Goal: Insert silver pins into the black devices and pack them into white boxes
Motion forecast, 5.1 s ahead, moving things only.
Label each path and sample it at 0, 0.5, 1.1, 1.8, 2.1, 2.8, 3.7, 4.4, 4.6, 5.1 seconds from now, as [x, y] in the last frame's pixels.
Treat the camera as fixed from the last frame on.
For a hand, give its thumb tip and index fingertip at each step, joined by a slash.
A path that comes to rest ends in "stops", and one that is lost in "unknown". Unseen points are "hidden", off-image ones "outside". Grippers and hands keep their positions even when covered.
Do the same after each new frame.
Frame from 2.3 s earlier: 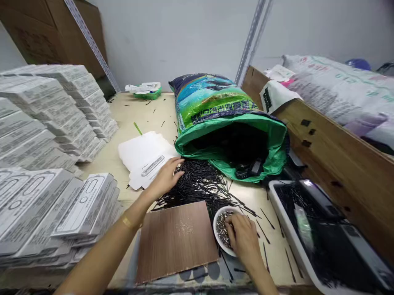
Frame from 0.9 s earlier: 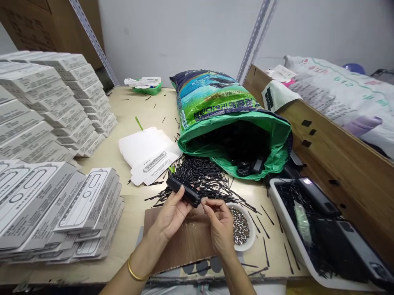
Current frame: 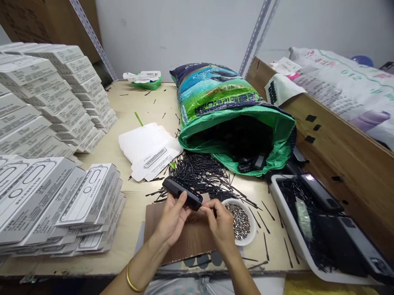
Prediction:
black device: [182, 193] [204, 192] [201, 176] [201, 176] [201, 176] [201, 176] [201, 176] [190, 191] [177, 192] [186, 193]
white printed box: [155, 161] [155, 161] [159, 163] [178, 208] [180, 219] [184, 234] [175, 209] [182, 203] [175, 200] [185, 197]
left hand: [188, 190]/[182, 182] [208, 207]/[205, 195] [159, 176]/[151, 165] [187, 192]/[184, 178] [191, 197]/[187, 182] [193, 201]/[174, 179] [182, 218]/[172, 199] [184, 210]/[181, 187] [182, 204]/[172, 183] [189, 204]/[177, 176]
right hand: [203, 207]/[202, 211] [219, 188]/[219, 191] [173, 159]/[176, 154] [198, 171]/[198, 171] [194, 186]/[193, 188] [194, 184]/[194, 188] [184, 198]/[179, 196] [199, 176]/[194, 177] [205, 185]/[207, 186] [206, 177]/[213, 163]

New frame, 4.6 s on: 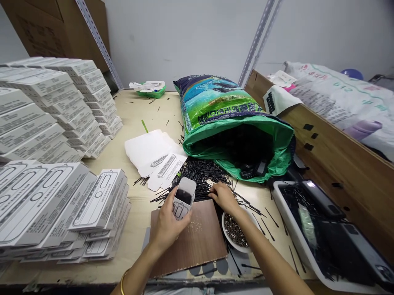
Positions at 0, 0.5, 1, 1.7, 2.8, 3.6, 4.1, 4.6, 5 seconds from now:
black device: [183, 197] [193, 197] hidden hidden hidden hidden hidden hidden hidden
black device: hidden hidden hidden hidden [222, 180] [187, 179] [194, 192] [193, 197] [190, 201]
white printed box: [182, 204] [193, 201] [188, 206] [165, 189] [90, 192] stops
left hand: [190, 209]/[179, 188] [196, 208]/[185, 180] [193, 211]/[184, 187] [175, 191]/[163, 176] [194, 183]/[193, 170] [194, 183]/[188, 174] [192, 188]/[192, 183] [190, 195]/[190, 188] [187, 199]/[188, 194]
right hand: [210, 190]/[212, 192] [214, 182]/[220, 169] [188, 198]/[186, 193] [203, 201]/[198, 186] [241, 161]/[247, 152] [233, 202]/[231, 205] [227, 212]/[227, 215] [216, 209]/[212, 210] [212, 210]/[207, 212]

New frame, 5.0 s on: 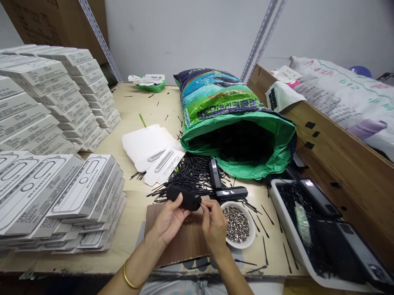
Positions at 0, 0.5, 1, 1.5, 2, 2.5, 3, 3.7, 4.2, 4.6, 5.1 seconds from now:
black device: [183, 197] [184, 198] [182, 196] [196, 202] [193, 221] [193, 221] [193, 221] [193, 221] [194, 227] [208, 186] [173, 197]
white printed box: [163, 164] [163, 164] [163, 164] [163, 164] [166, 160] [164, 202] [181, 226] [176, 232] [164, 191] [180, 201] [175, 199]
left hand: [182, 195]/[183, 190] [183, 195]/[186, 192] [182, 195]/[182, 188] [199, 209]/[198, 198] [167, 175]/[165, 163] [174, 186]/[188, 182] [193, 198]/[188, 183] [188, 203]/[172, 180] [178, 191]/[165, 178] [181, 214]/[181, 190] [180, 203]/[174, 181]
right hand: [207, 207]/[201, 208] [208, 202]/[205, 202] [205, 208]/[201, 208] [223, 192]/[222, 189] [176, 161]/[179, 153] [186, 164]/[192, 165] [192, 182]/[190, 190] [192, 191]/[186, 190] [198, 218]/[186, 208] [212, 181]/[226, 164] [193, 208]/[191, 212]

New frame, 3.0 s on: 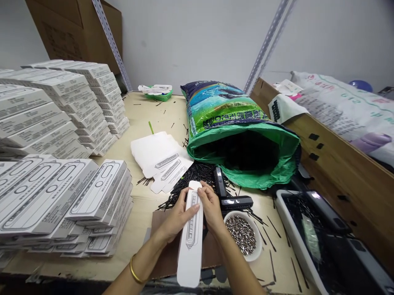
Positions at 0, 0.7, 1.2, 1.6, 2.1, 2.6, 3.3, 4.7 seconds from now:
black device: [205, 229] [205, 229] [202, 235] [218, 193] [183, 203] [193, 206] hidden hidden
white printed box: [191, 232] [185, 239] [173, 197] [187, 208] [183, 206] [195, 209] [192, 219] [194, 221]
thin black stick: [191, 254] [191, 254] [191, 254] [191, 254] [191, 254] [213, 209] hidden hidden
left hand: [201, 206]/[195, 190] [196, 210]/[179, 187] [187, 198]/[173, 184] [187, 221]/[188, 196] [187, 210]/[181, 187] [200, 217]/[191, 188] [201, 224]/[190, 193] [197, 226]/[191, 201]
right hand: [199, 190]/[197, 197] [200, 198]/[194, 197] [205, 226]/[193, 215] [220, 189]/[233, 173] [201, 215]/[198, 220] [216, 205]/[222, 192] [200, 209]/[196, 210] [205, 216]/[204, 200]

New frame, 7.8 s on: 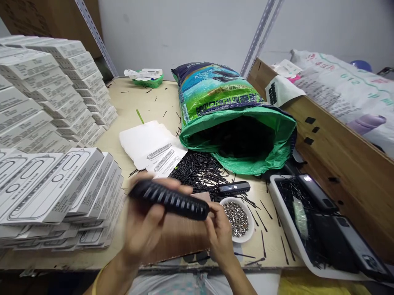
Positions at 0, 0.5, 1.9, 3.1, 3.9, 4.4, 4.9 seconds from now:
black device: [169, 201] [178, 192] [193, 189] [198, 183] stops
white printed box: [164, 163] [164, 163] [164, 163] [167, 189] [183, 238] [193, 242] [185, 242]
left hand: [173, 207]/[168, 184] [178, 183]/[178, 180] [202, 185]/[197, 184] [177, 178]/[178, 174] [193, 220]/[181, 187] [200, 211]/[186, 196] [191, 206]/[178, 190]
right hand: [207, 214]/[205, 207] [221, 198]/[219, 198] [206, 170]/[204, 171] [182, 165]/[189, 157] [192, 200]/[194, 192] [205, 202]/[205, 197] [197, 204]/[195, 204]

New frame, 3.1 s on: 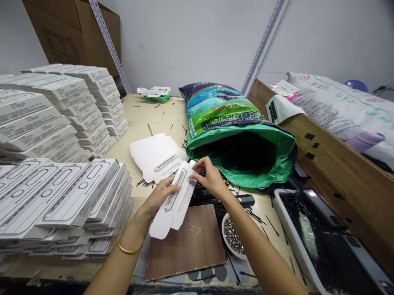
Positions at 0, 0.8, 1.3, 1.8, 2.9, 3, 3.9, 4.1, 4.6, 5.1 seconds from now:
black device: [203, 193] [203, 193] [203, 193] [203, 193] [216, 211] [241, 212] [211, 203] [212, 202] [203, 229] [186, 203]
white printed box: [175, 199] [189, 250] [199, 255] [192, 255] [187, 247] [175, 232] [169, 221] [171, 220] [176, 235] [185, 206]
left hand: [185, 188]/[186, 184] [200, 230]/[187, 197] [207, 222]/[192, 206] [198, 217]/[184, 201] [190, 221]/[197, 213] [178, 212]/[182, 203] [182, 209]/[175, 194] [185, 210]/[178, 193] [191, 244]/[200, 214] [196, 213]/[184, 189]
right hand: [189, 176]/[196, 168] [199, 211]/[200, 202] [212, 213]/[211, 208] [204, 214]/[201, 215] [226, 202]/[229, 196] [229, 208]/[232, 207] [220, 189]/[207, 191] [221, 189]/[210, 190] [198, 207]/[204, 213] [215, 186]/[216, 188]

